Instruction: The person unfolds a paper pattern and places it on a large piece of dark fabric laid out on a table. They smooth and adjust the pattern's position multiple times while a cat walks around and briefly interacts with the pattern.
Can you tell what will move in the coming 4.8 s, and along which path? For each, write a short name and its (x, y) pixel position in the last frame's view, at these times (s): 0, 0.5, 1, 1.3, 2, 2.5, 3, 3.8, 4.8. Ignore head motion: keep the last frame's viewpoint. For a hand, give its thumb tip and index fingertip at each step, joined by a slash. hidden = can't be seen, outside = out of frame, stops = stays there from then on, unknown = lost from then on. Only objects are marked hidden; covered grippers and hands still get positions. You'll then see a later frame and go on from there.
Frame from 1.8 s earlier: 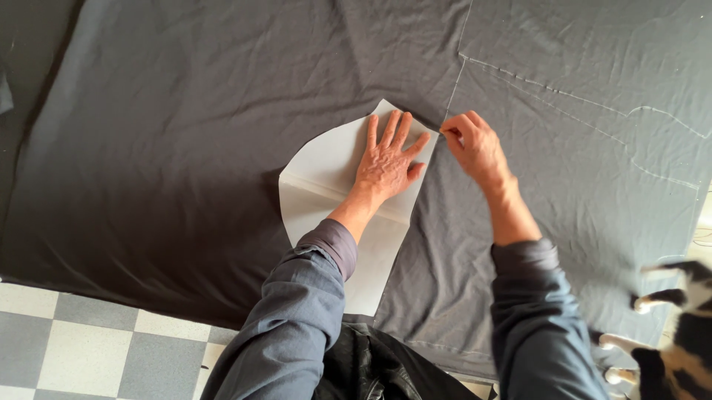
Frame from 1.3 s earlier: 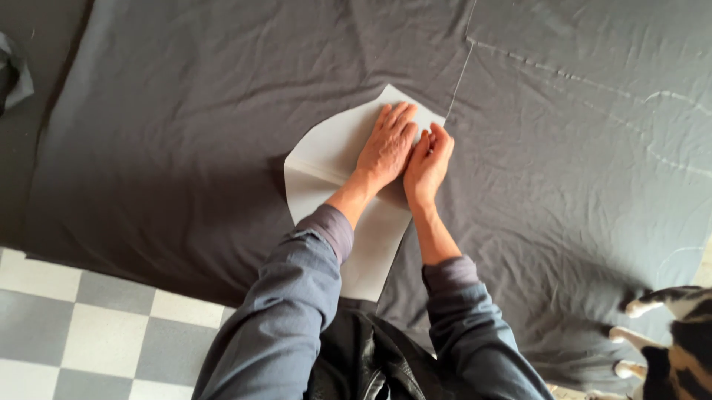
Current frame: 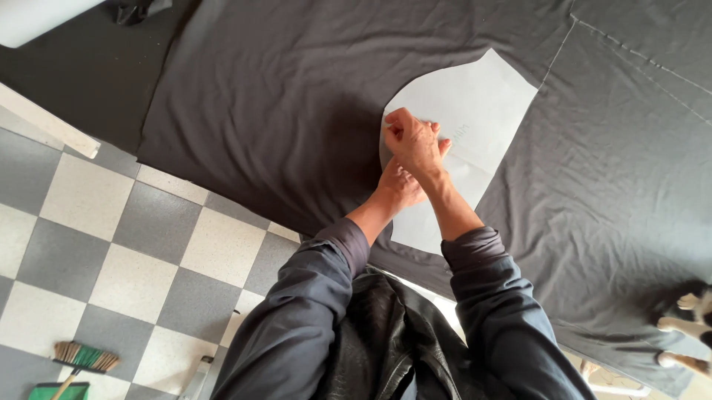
small piece of tailor's chalk: (388, 127) (386, 131) (389, 126) (385, 116) (379, 100) (378, 104) (380, 99) (392, 88) (408, 75)
left hand: (440, 175)/(443, 154) (433, 177)/(444, 153) (435, 176)/(441, 158) (435, 179)/(439, 157) (436, 176)/(438, 145) (440, 174)/(439, 144) (438, 174)/(439, 144) (440, 175)/(440, 144) (438, 174)/(443, 138)
right hand: (387, 131)/(390, 120) (385, 134)/(390, 127) (387, 131)/(396, 127) (387, 119)/(393, 114) (382, 102)/(380, 99) (381, 104)/(380, 107) (385, 98)/(382, 100) (392, 83)/(392, 86) (412, 73)/(410, 76)

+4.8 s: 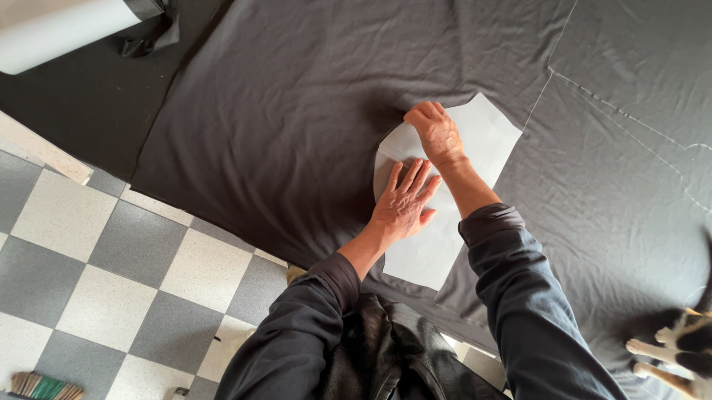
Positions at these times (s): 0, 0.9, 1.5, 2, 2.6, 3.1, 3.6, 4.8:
small piece of tailor's chalk: (406, 120) (424, 111) (460, 109) (450, 111) (449, 110) (435, 113) (428, 118) (460, 109)
left hand: (433, 212)/(437, 179) (431, 212)/(437, 178) (430, 210)/(438, 177) (430, 178)/(435, 154) (433, 176)/(452, 156) (434, 181)/(445, 162) (434, 185)/(441, 171) (433, 178)/(447, 155)
right hand: (410, 118)/(408, 120) (426, 110)/(427, 111) (467, 109)/(467, 108) (455, 111)/(453, 109) (447, 114)/(449, 109) (430, 115)/(436, 112) (423, 119)/(429, 117) (455, 110)/(460, 109)

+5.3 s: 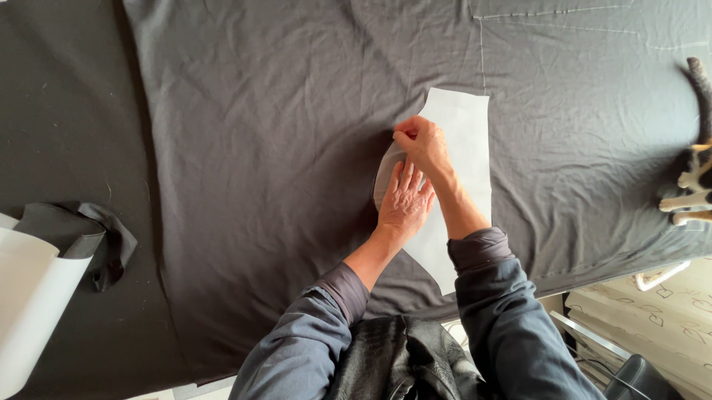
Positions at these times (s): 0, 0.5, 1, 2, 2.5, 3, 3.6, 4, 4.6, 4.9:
small piece of tailor's chalk: (396, 132) (402, 127) (424, 106) (428, 83) (459, 88) (442, 96) (458, 97) (434, 82) (430, 87) (434, 89)
left hand: (434, 194)/(430, 175) (434, 194)/(431, 176) (435, 194)/(434, 167) (434, 193)/(434, 165) (433, 190)/(433, 163) (433, 191)/(435, 164) (445, 142)/(444, 111) stops
right hand: (393, 135)/(395, 129) (400, 131)/(402, 126) (422, 111)/(423, 104) (430, 84)/(429, 78) (457, 89)/(464, 83) (442, 104)/(444, 101) (458, 98)/(460, 94) (437, 85)/(435, 72) (432, 86)/(430, 83) (440, 88)/(438, 85)

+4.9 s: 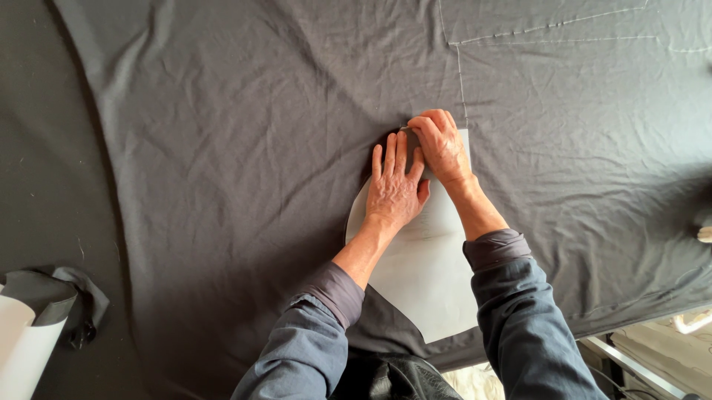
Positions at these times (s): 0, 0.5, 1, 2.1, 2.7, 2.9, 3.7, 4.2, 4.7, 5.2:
small piece of tailor's chalk: (406, 128) (425, 127) (401, 124) (445, 129) (465, 126) (470, 126) (434, 273) (436, 280) (439, 282) (365, 277)
left hand: (428, 181)/(420, 148) (427, 182)/(419, 145) (428, 177)/(419, 142) (428, 180)/(422, 143) (427, 180)/(421, 144) (427, 180)/(420, 143) (424, 175)/(418, 142) (401, 255)/(406, 252) (363, 243)/(382, 233) (363, 248)/(380, 236)
right hand: (413, 126)/(410, 123) (429, 128)/(429, 124) (404, 125)/(402, 121) (448, 127)/(448, 127) (469, 126)/(470, 126) (473, 126)/(475, 125) (445, 280)/(443, 277) (446, 285)/(442, 279) (447, 289)/(443, 282) (367, 282)/(368, 276)

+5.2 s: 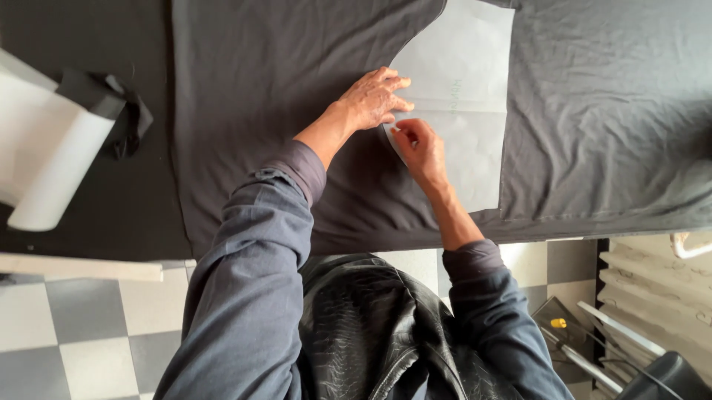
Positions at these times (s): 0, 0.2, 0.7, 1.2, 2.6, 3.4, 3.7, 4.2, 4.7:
small piece of tailor's chalk: (394, 128) (381, 124) (385, 132) (401, 160) (436, 208) (439, 213) (441, 215) (455, 209) (476, 186)
left hand: (391, 119)/(410, 109) (388, 117)/(406, 110) (388, 122)/(406, 109) (386, 120)/(407, 108) (383, 117)/(405, 108) (453, 184)/(460, 166) (444, 192)/(460, 164) (440, 203)/(462, 165) (440, 203)/(464, 164)
right hand: (395, 132)/(397, 128) (383, 129)/(385, 129) (391, 137)/(390, 137) (410, 164)/(405, 164) (442, 213)/(440, 212) (445, 215)/(444, 214) (447, 219)/(445, 219) (459, 211)/(458, 210) (481, 187)/(479, 186)

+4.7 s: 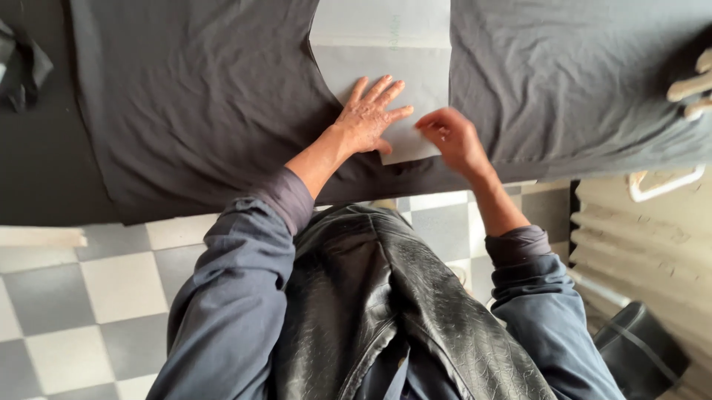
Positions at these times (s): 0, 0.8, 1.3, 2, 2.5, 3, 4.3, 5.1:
small piece of tailor's chalk: (418, 127) (400, 164) (398, 165) (418, 161) (399, 165) (412, 158) (446, 140) (444, 153)
left hand: (388, 152)/(410, 109) (392, 142)/(408, 81) (386, 138)/(408, 81) (394, 152)/(409, 82) (387, 140)/(409, 82) (396, 151)/(409, 82) stops
right hand: (423, 127)/(421, 127) (401, 163)/(398, 161) (400, 164)/(395, 164) (421, 160)/(418, 162) (402, 165)/(399, 164) (418, 155)/(416, 157) (448, 141)/(447, 140) (450, 148)/(447, 152)

